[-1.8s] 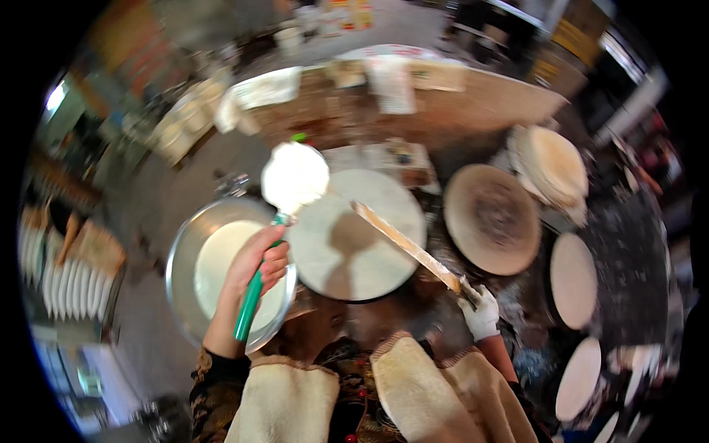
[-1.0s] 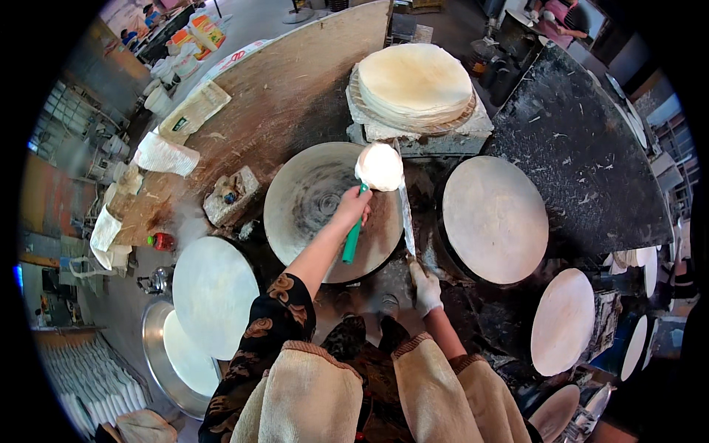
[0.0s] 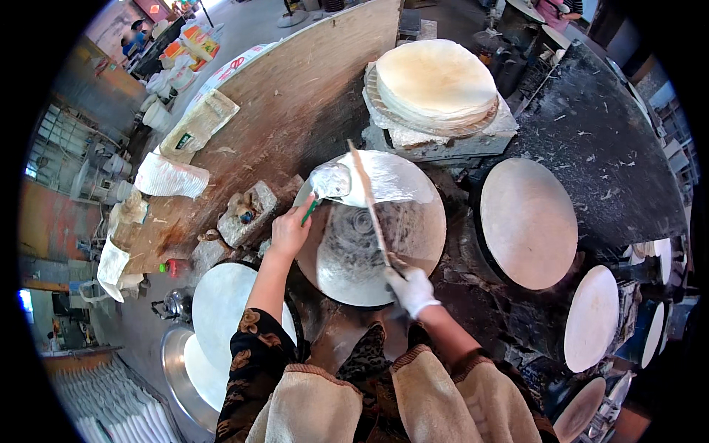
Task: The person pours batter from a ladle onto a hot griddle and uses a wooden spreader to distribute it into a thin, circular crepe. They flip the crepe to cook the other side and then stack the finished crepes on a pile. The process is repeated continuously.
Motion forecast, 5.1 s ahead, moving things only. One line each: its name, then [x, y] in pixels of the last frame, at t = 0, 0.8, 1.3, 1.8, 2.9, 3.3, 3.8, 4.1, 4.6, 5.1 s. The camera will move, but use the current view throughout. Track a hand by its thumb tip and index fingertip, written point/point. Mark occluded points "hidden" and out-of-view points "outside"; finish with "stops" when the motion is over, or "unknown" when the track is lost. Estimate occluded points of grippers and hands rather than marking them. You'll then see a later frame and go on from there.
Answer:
metal ladle with green handle: [317, 198] [290, 259] [318, 309] [349, 334] [248, 354] [247, 348] [235, 359] [247, 352] [262, 340] [280, 335]
long wooden spreader: [372, 210] [377, 177] [353, 209] [337, 236] [388, 260] [394, 266] [401, 246] [342, 267] [385, 261] [420, 217]
left hand: [305, 217]/[309, 194] [292, 280]/[283, 262] [325, 327]/[310, 312] [347, 348]/[334, 333] [254, 358]/[258, 357] [245, 350]/[249, 338] [237, 363]/[238, 347] [247, 358]/[249, 339] [261, 346]/[266, 327] [283, 342]/[289, 323]
right hand: [390, 274]/[392, 266] [422, 217]/[420, 211] [408, 209]/[406, 203] [404, 207]/[406, 207] [451, 217]/[450, 214] [451, 318]/[450, 308] [427, 293]/[434, 285] [394, 305]/[402, 296] [431, 301]/[437, 293] [455, 258]/[459, 247]

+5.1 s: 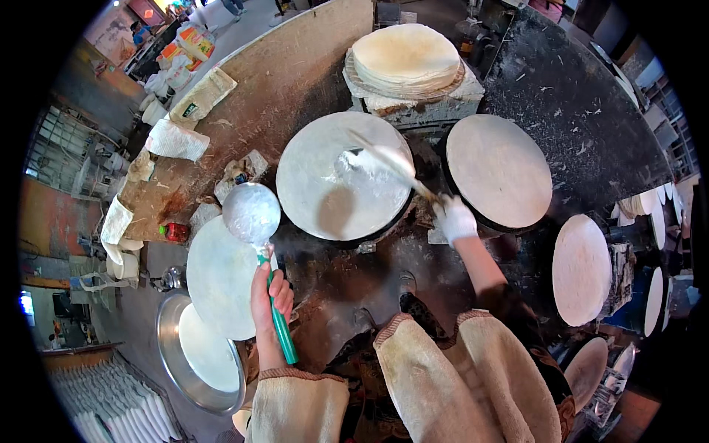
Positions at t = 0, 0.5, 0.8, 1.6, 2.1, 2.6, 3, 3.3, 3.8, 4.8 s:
metal ladle with green handle: [263, 257] [306, 254] [309, 257] [324, 192] [328, 192] [272, 175] [294, 221] [388, 298] [439, 346] [410, 374]
long wooden spreader: [397, 169] [372, 169] [399, 170] [403, 186] [353, 185] [346, 233] [351, 254] [409, 291] [428, 362] [404, 377]
left hand: [264, 263]/[272, 246] [307, 259]/[316, 251] [313, 261]/[320, 255] [326, 188]/[330, 193] [329, 187]/[336, 193] [272, 184]/[282, 188] [296, 214]/[304, 228] [380, 287]/[376, 312] [431, 355]/[447, 349] [406, 378]/[396, 399]
right hand: [433, 206]/[436, 197] [382, 201]/[378, 201] [403, 214]/[401, 216] [405, 230]/[406, 221] [378, 228]/[376, 229] [383, 252]/[381, 241] [387, 287]/[386, 277] [411, 319]/[412, 297] [517, 286]/[511, 288] [582, 293]/[579, 286]

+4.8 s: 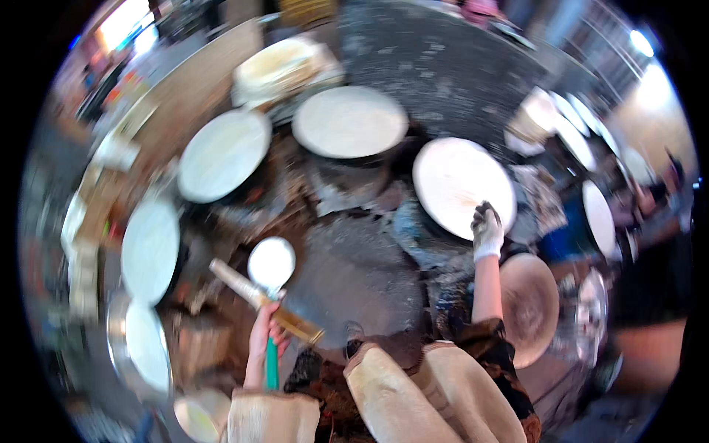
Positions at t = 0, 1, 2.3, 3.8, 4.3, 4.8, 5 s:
metal ladle with green handle: [271, 299] [170, 375] [96, 361] [509, 338] [538, 311] [530, 277] [525, 278]
long wooden spreader: [266, 302] [166, 351] [116, 331] [504, 366] [506, 363] [513, 342] [519, 324]
left hand: [269, 304]/[263, 327] [171, 372]/[176, 374] [93, 360]/[95, 366] [514, 339]/[511, 344] [528, 307]/[542, 310] [516, 273]/[533, 276] [512, 272]/[529, 273]
right hand: [474, 212]/[469, 207] [173, 340]/[178, 335] [136, 331]/[143, 331] [477, 389]/[469, 380] [469, 384]/[470, 384] [494, 356]/[491, 354] [491, 341]/[487, 340]

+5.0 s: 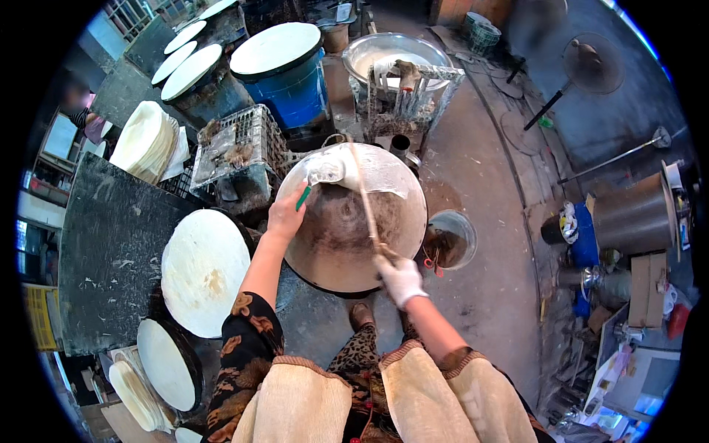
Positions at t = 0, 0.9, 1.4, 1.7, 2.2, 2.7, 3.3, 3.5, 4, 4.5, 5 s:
metal ladle with green handle: [310, 185] [277, 251] [299, 291] [318, 315] [361, 318] [246, 362] [263, 364] [265, 357] [256, 353] [245, 365] [258, 345]
long wooden spreader: [367, 205] [372, 178] [337, 186] [351, 209] [343, 197] [331, 211] [351, 245] [408, 221] [327, 257] [337, 257] [349, 250]
left hand: [301, 203]/[304, 180] [284, 269]/[272, 249] [308, 306]/[291, 296] [327, 326]/[310, 318] [364, 334]/[353, 318] [251, 360]/[259, 360] [264, 368]/[277, 367] [262, 364]/[267, 356] [253, 355]/[257, 345] [244, 370]/[243, 353] [258, 350]/[254, 331]
right hand: [378, 258]/[380, 251] [405, 210]/[401, 211] [392, 201]/[386, 197] [405, 194]/[396, 191] [388, 178]/[382, 177] [387, 180]/[383, 180] [404, 192]/[399, 191] [464, 192]/[459, 186] [376, 302]/[382, 294] [381, 283]/[387, 276] [407, 279]/[411, 269]

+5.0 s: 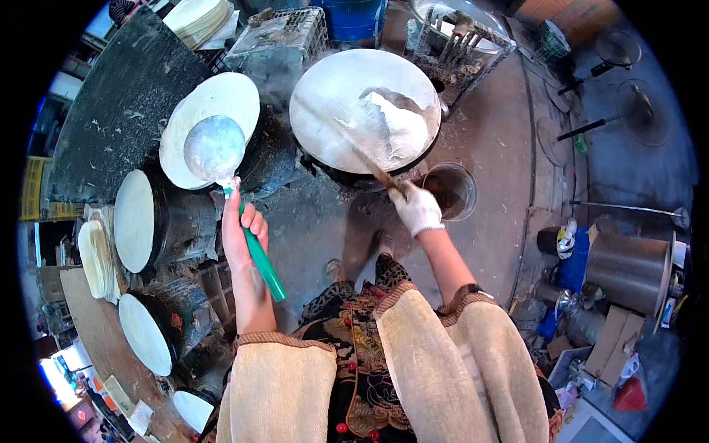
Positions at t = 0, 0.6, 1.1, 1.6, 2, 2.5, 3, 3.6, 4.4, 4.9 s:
metal ladle with green handle: [230, 193] [248, 180] [278, 183] [320, 157] [325, 123] [343, 126] [303, 132] [228, 277] [263, 359] [254, 357]
long wooden spreader: [352, 144] [412, 115] [398, 124] [405, 113] [415, 133] [367, 124] [338, 171] [197, 278] [264, 370] [256, 368]
left hand: [228, 195]/[232, 179] [249, 183]/[258, 164] [278, 183]/[286, 177] [319, 155]/[325, 160] [330, 122]/[328, 126] [352, 122]/[353, 128] [304, 133]/[313, 138] [235, 279]/[238, 279] [269, 360]/[274, 366] [261, 358]/[264, 363]
right hand: [398, 189]/[405, 185] [449, 165]/[453, 160] [401, 150]/[397, 151] [418, 139]/[414, 137] [419, 168]/[416, 166] [387, 170]/[388, 161] [382, 199]/[380, 186] [255, 284]/[257, 276] [284, 166]/[296, 166] [281, 197]/[286, 190]

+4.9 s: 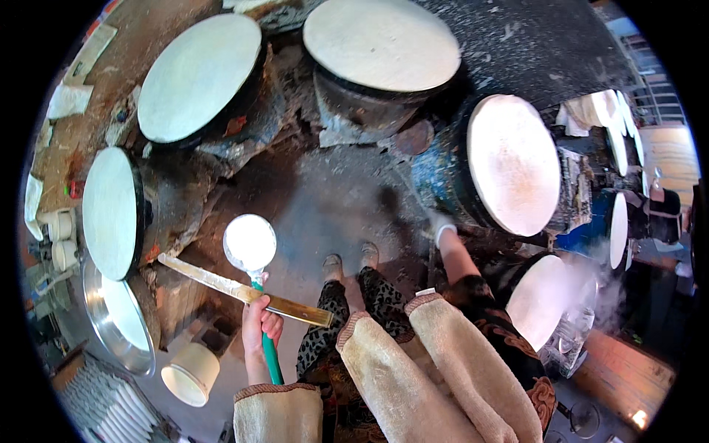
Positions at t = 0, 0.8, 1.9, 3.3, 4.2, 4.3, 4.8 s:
metal ladle with green handle: [257, 285] [273, 265] [149, 203] [122, 208] [165, 327] [166, 328] [136, 318]
long wooden spreader: [244, 292] [259, 272] [139, 213] [119, 222] [146, 303] [151, 308] [140, 308]
thin round crepe: [513, 164] [521, 175] outside outside stops
left hand: [263, 296]/[260, 303] [277, 278]/[275, 292] [152, 209]/[150, 220] [128, 207]/[130, 217] [173, 328]/[175, 330] [169, 327]/[174, 329] [136, 316]/[139, 318]
right hand: [421, 216]/[425, 215] [520, 128]/[513, 118] unknown

